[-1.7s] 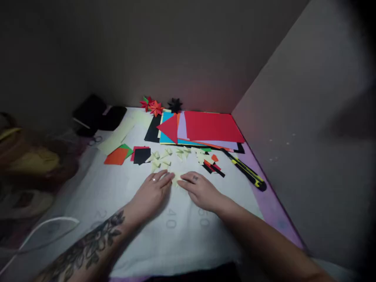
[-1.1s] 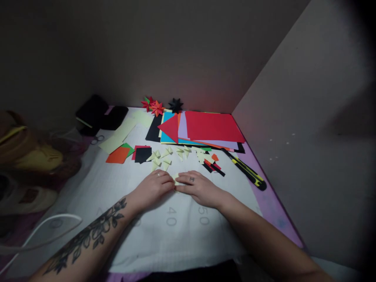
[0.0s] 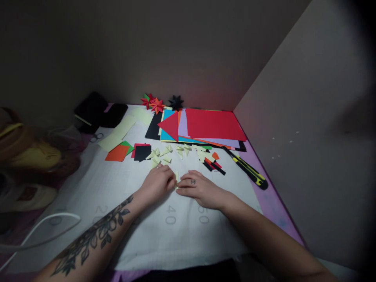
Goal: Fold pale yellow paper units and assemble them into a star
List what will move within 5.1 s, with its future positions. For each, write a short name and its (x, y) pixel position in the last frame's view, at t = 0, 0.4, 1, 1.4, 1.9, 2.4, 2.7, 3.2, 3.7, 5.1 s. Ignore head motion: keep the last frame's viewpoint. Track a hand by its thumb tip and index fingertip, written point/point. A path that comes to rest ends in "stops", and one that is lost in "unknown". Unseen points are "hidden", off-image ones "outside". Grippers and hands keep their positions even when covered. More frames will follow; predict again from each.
folded pale yellow paper unit: (177, 180) (177, 181) (174, 181) (173, 180) (175, 177) (174, 179) (172, 180) (176, 185) (178, 182) (178, 189)
left hand: (173, 179)/(173, 183) (174, 179)/(173, 182) (168, 173)/(168, 174) (162, 171)/(164, 173) (171, 179)/(170, 182) (174, 181)/(166, 178) (175, 181)/(170, 168) (173, 187)/(177, 189) (171, 192)/(176, 171) (175, 191)/(179, 194)
right hand: (186, 191)/(176, 194) (185, 192)/(176, 195) (188, 195)/(176, 198) (191, 195)/(176, 197) (191, 186)/(183, 183) (183, 181)/(183, 183) (183, 182)/(184, 188) (182, 182)/(183, 181) (185, 178)/(187, 177) (180, 184)/(181, 182)

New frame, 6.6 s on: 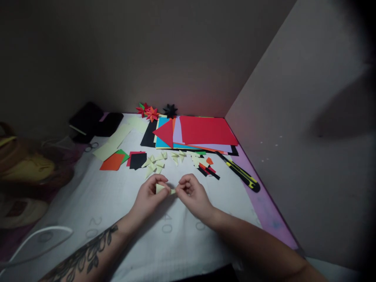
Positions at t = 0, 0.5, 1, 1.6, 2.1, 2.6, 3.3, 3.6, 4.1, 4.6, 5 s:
folded pale yellow paper unit: (164, 190) (167, 195) (168, 191) (169, 198) (167, 190) (167, 189) (166, 189) (164, 187) (173, 194) (176, 192) (173, 194)
left hand: (168, 188)/(166, 182) (169, 185)/(168, 182) (172, 192)/(167, 194) (167, 198)/(171, 201) (174, 195)/(171, 190) (174, 195)/(170, 189) (170, 190)/(171, 193) (165, 187)/(166, 189) (167, 192)/(169, 196) (164, 185)/(164, 188) (170, 190)/(169, 198)
right hand: (177, 189)/(180, 185) (178, 192)/(172, 194) (177, 191)/(176, 191) (176, 198)/(176, 198) (176, 193)/(176, 193) (176, 192)/(175, 192) (177, 190)/(184, 186) (181, 183)/(190, 180) (180, 189)/(181, 195) (185, 185)/(187, 189) (184, 184)/(180, 186)

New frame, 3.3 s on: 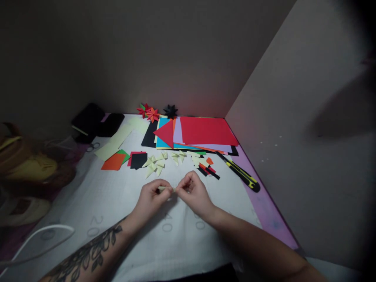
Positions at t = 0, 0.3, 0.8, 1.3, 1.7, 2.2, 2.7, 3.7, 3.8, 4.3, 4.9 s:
folded pale yellow paper unit: (167, 189) (165, 186) (173, 193) (177, 191) (174, 193) (174, 191) (176, 189) (176, 187) (175, 188) (175, 193) (171, 182)
left hand: (170, 189)/(171, 192) (166, 186)/(167, 188) (168, 191)/(169, 195) (164, 184)/(164, 187) (170, 190)/(170, 197) (168, 187)/(168, 187) (170, 195)/(172, 197) (171, 191)/(169, 182) (174, 193)/(173, 188) (175, 195)/(173, 200) (167, 183)/(164, 192)
right hand: (177, 189)/(185, 185) (181, 183)/(191, 179) (180, 188)/(182, 194) (186, 185)/(188, 189) (184, 184)/(180, 185) (181, 190)/(175, 191) (181, 191)/(178, 192) (181, 187)/(184, 184) (178, 192)/(181, 188) (178, 187)/(184, 182) (183, 183)/(188, 181)

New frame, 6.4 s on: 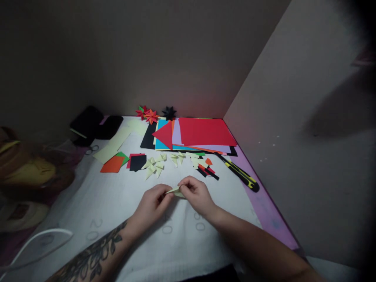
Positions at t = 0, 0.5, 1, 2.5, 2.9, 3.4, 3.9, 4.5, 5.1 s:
folded pale yellow paper unit: (177, 191) (174, 185) (173, 188) (176, 197) (172, 194) (175, 198) (173, 192) (173, 198) (172, 198)
left hand: (172, 193)/(174, 196) (168, 188)/(170, 196) (170, 189)/(175, 193) (173, 193)/(173, 196) (170, 189)/(170, 194) (172, 192)/(172, 196) (174, 200)/(172, 185) (171, 190)/(170, 197) (171, 189)/(168, 195)
right hand: (180, 187)/(179, 188) (178, 182)/(175, 186) (176, 186)/(176, 186) (177, 192)/(175, 194) (178, 191)/(175, 190) (177, 193)/(177, 192) (179, 188)/(182, 188) (175, 193)/(178, 191) (177, 193)/(176, 194)

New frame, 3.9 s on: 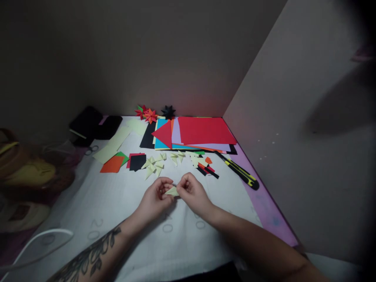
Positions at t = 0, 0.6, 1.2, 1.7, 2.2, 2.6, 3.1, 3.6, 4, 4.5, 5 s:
folded pale yellow paper unit: (173, 191) (173, 197) (171, 197) (173, 192) (174, 190) (170, 192) (173, 194) (171, 186) (174, 192) (167, 172) (167, 175)
left hand: (174, 199)/(172, 184) (171, 189)/(169, 196) (170, 188)/(168, 194) (169, 188)/(167, 192) (166, 190)/(165, 193) (173, 194)/(172, 199) (172, 191)/(171, 195) (164, 184)/(162, 190) (164, 188)/(166, 191) (124, 171)/(128, 170) (111, 159)/(112, 159)
right hand: (178, 187)/(182, 187) (175, 192)/(177, 190) (176, 192)/(176, 193) (179, 190)/(180, 194) (182, 188)/(182, 191) (178, 192)/(178, 196) (179, 191)/(180, 195) (183, 179)/(187, 187) (177, 187)/(178, 184) (172, 167)/(171, 168) (170, 170)/(169, 170)

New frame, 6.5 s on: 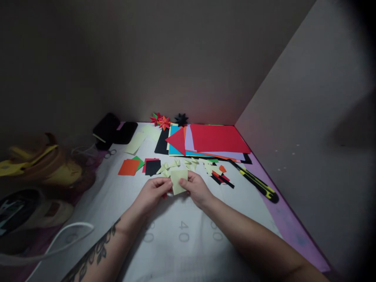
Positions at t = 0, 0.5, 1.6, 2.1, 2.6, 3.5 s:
pale yellow paper square: (179, 181) (174, 179) (182, 170) (171, 183) (176, 185) (184, 192)
pale yellow paper square: (177, 181) (171, 179) (134, 160) (126, 169) stops
left hand: (175, 182)/(174, 189) (164, 179)/(164, 183) (139, 165)/(133, 161) (169, 179)/(167, 175) (175, 187)/(174, 184) (182, 197)/(177, 204)
right hand: (179, 180)/(177, 177) (177, 180)/(180, 178) (184, 173)/(180, 171) (183, 187)/(172, 185) (185, 184)/(187, 186) (190, 190)/(193, 194)

